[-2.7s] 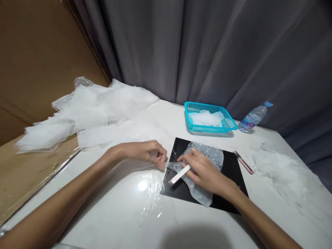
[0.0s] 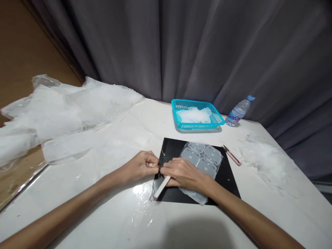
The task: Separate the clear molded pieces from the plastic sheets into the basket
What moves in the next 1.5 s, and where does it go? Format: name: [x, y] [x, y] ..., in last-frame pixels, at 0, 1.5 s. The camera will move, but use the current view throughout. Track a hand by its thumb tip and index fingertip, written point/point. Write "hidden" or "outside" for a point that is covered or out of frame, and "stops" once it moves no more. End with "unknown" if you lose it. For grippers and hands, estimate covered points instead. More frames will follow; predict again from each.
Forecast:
white utility knife: [162, 186] [168, 169]
right hand: [159, 184]/[165, 178] [168, 168]/[175, 171]

